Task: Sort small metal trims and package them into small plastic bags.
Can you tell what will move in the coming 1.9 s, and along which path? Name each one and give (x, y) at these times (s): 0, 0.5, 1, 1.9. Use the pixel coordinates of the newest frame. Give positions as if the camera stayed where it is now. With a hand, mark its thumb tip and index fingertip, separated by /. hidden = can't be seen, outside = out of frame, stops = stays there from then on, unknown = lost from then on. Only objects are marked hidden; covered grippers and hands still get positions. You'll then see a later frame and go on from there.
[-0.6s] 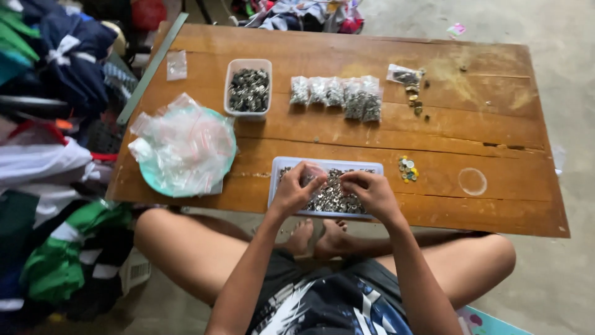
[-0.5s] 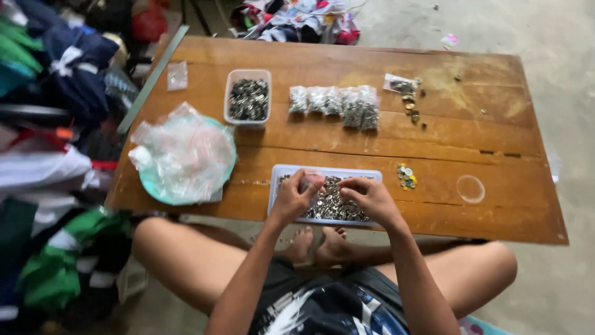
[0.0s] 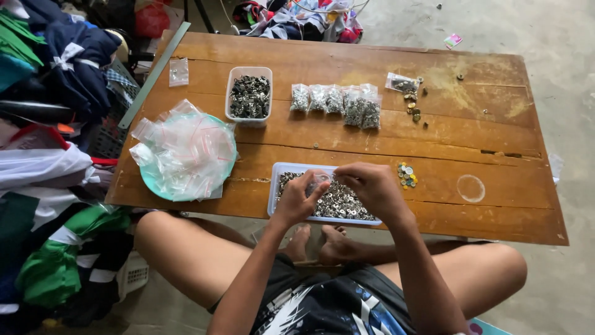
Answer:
left hand: (330, 185)/(327, 177) (338, 195)/(335, 184) (334, 189)/(330, 178) (322, 185)/(316, 167)
right hand: (341, 179)/(333, 173) (336, 183)/(330, 183) (339, 176)/(332, 170) (341, 191)/(339, 190)

